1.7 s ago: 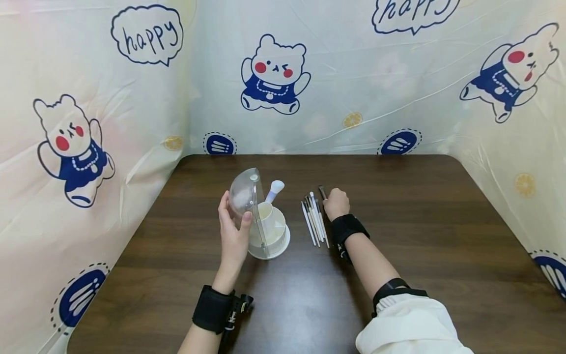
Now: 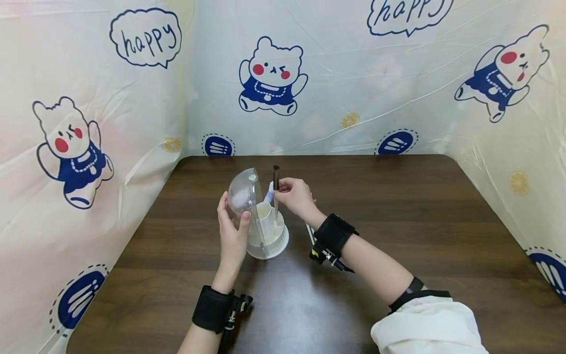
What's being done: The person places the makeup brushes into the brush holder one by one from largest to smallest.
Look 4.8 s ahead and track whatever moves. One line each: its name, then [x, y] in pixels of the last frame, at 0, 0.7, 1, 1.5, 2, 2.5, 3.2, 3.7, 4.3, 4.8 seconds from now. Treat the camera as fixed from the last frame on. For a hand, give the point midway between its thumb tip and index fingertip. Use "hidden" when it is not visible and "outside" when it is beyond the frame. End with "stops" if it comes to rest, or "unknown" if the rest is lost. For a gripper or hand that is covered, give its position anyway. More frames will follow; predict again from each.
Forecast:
right hand: [265, 191] [263, 205] [263, 205] [263, 205] [264, 206] [278, 220] [271, 227] [273, 229] [266, 232] [268, 231]

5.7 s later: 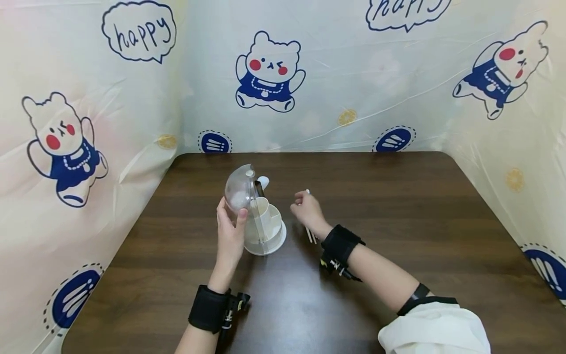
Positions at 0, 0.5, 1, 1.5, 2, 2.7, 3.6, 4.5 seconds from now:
small lavender brush with white tip: [313, 212] [313, 212] [313, 212] [313, 212] [314, 212] [318, 206] [292, 177] [278, 204]
right hand: [287, 203] [302, 193] [302, 197] [303, 202] [303, 204] [308, 196] [283, 162] [269, 197]

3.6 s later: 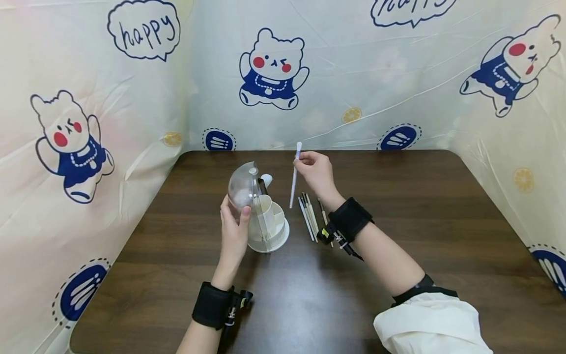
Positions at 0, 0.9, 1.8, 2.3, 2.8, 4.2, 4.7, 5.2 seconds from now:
small lavender brush with white tip: [294, 175] [281, 202] stops
slim cream brush with brown tip: [325, 220] [325, 220] [325, 220] [325, 220] [325, 220] [329, 222] [327, 213] [300, 191]
right hand: [286, 160] [272, 195] [272, 201] [274, 198] [305, 182] [317, 204] [318, 195] [297, 168]

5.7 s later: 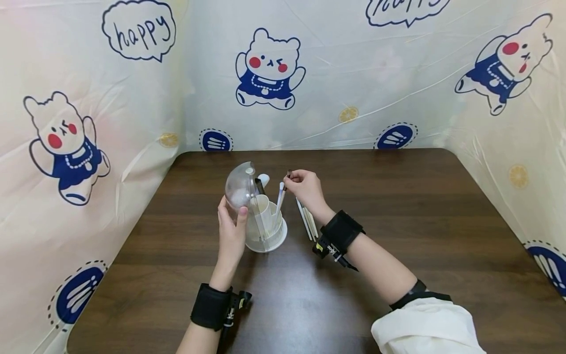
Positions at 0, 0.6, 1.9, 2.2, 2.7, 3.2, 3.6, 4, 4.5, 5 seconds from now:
white brush with short flat tip: [311, 220] [311, 220] [311, 220] [311, 220] [311, 220] [315, 215] [322, 215] [316, 190] [285, 189] [278, 207]
right hand: [277, 180] [270, 193] [297, 182] [301, 196] [302, 204] [303, 206] [309, 202] [305, 178] [280, 177] [271, 200]

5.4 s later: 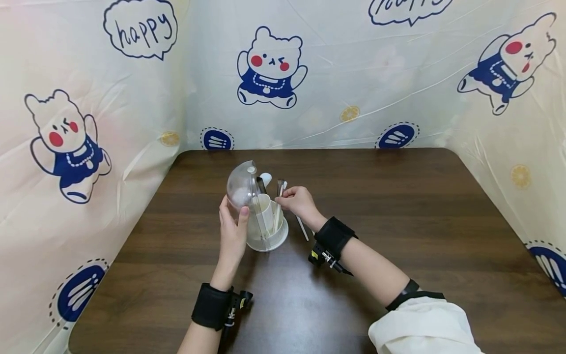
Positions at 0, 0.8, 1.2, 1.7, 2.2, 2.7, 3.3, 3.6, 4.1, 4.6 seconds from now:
thin cream brush with bronze ferrule: [309, 214] [309, 214] [309, 214] [309, 214] [309, 214] [309, 214] [313, 208] [313, 208] [315, 207] [318, 208]
right hand: [270, 201] [274, 202] [277, 196] [303, 186] [303, 206] [301, 207] [306, 206] [306, 206] [306, 206] [308, 197]

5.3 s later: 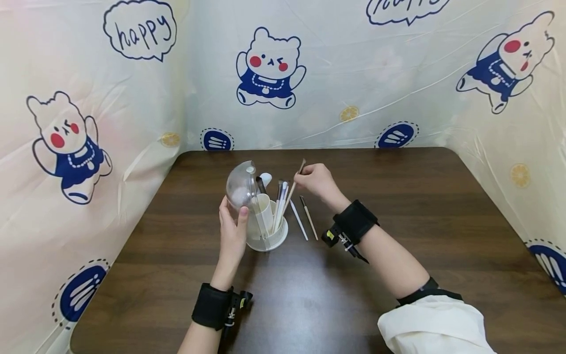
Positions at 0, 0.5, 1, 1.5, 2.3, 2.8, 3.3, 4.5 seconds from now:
thin cream brush with bronze ferrule: [294, 187] [283, 203] stops
thin cream brush with dark tip: [309, 218] [309, 218] [309, 218] [309, 218] [309, 218] [308, 217] [315, 219] [289, 188]
right hand: [288, 181] [276, 200] [274, 207] [273, 206] [300, 201] [297, 211] [303, 208] [279, 177]

